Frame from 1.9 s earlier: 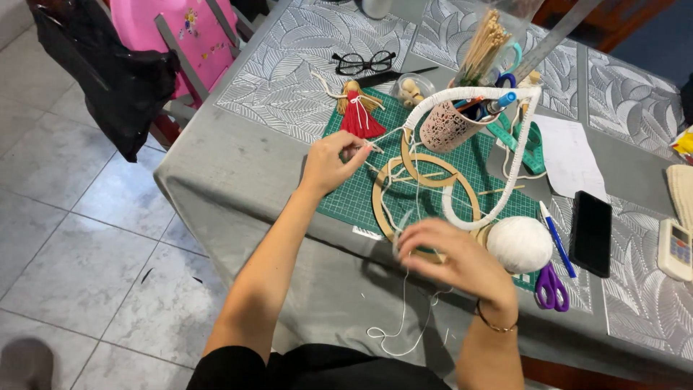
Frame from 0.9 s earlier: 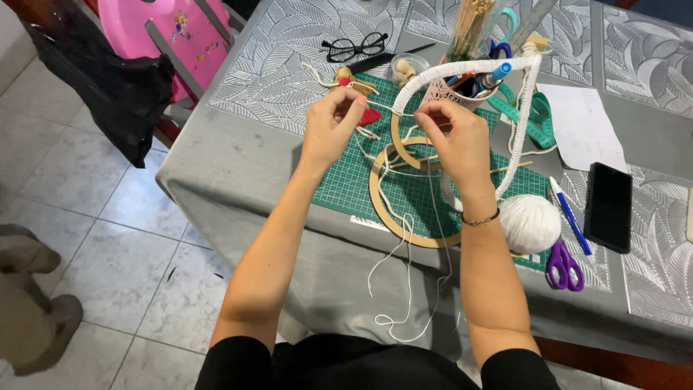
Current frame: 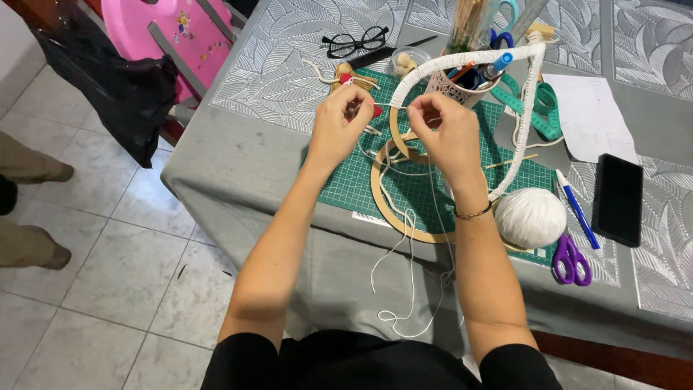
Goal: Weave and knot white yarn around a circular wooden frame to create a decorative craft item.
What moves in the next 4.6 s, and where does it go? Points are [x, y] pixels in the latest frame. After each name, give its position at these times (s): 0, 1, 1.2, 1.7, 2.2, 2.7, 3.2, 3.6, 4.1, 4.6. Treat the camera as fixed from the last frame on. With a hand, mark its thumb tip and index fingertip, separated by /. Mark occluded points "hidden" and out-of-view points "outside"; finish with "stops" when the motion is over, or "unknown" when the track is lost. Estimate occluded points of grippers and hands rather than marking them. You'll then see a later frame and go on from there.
left hand: [373, 102]/[375, 107] [394, 112]/[377, 114] [397, 121]/[369, 118] [395, 120]/[369, 119] [389, 107]/[376, 114] [392, 117]/[391, 102] [388, 114]/[389, 99] [386, 113]/[384, 107] [380, 102]/[385, 108] [385, 116]/[383, 110]
right hand: [406, 110]/[407, 111] [408, 120]/[409, 121] [409, 117]/[410, 116] [414, 112]/[410, 119] [401, 119]/[402, 113] [390, 114]/[394, 107] [392, 116]/[390, 109] [412, 107]/[411, 98] [384, 104]/[390, 114] [387, 106]/[393, 118]

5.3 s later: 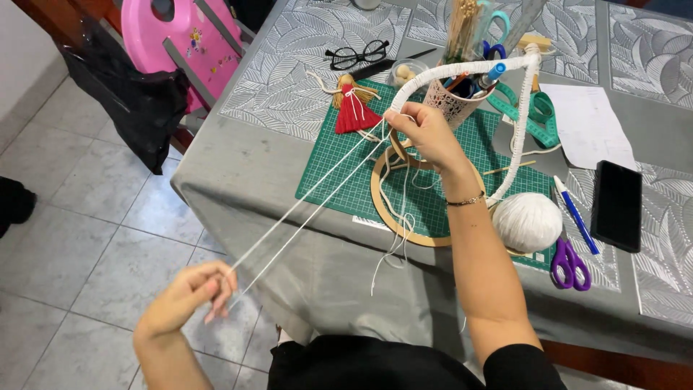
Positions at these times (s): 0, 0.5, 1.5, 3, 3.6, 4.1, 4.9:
white yarn strand: [309, 219] [337, 178] [315, 187] [318, 181] [330, 182] [290, 288] [317, 196]
left hand: [224, 282]/[235, 292] [328, 186]/[324, 180] [327, 299]/[319, 290] [374, 115]/[380, 121] [379, 120]/[384, 114] [379, 117]/[379, 118] [414, 145]/[419, 152]
right hand: [384, 113]/[389, 128] [382, 117]/[389, 129] [380, 115]/[388, 127] [410, 127]/[412, 125] [403, 128]/[398, 107] [402, 120]/[403, 121] [408, 118]/[410, 121]

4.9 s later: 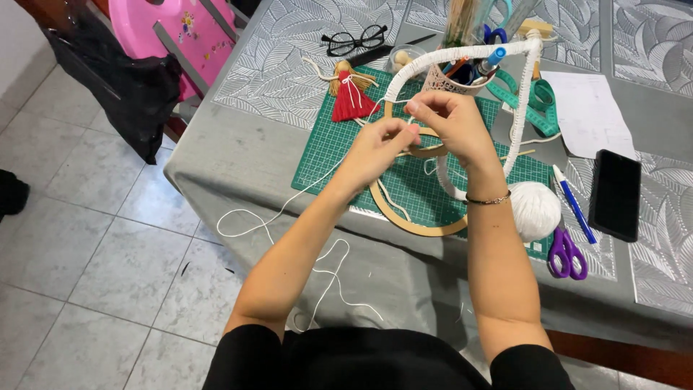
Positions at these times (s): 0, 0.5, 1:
white yarn strand: [314, 184] [256, 220] [256, 220]
left hand: [414, 131]/[418, 139] [367, 112]/[367, 109] [376, 113]/[377, 107]
right hand: [408, 104]/[410, 107] [391, 109]/[403, 106] [388, 111]/[402, 108]

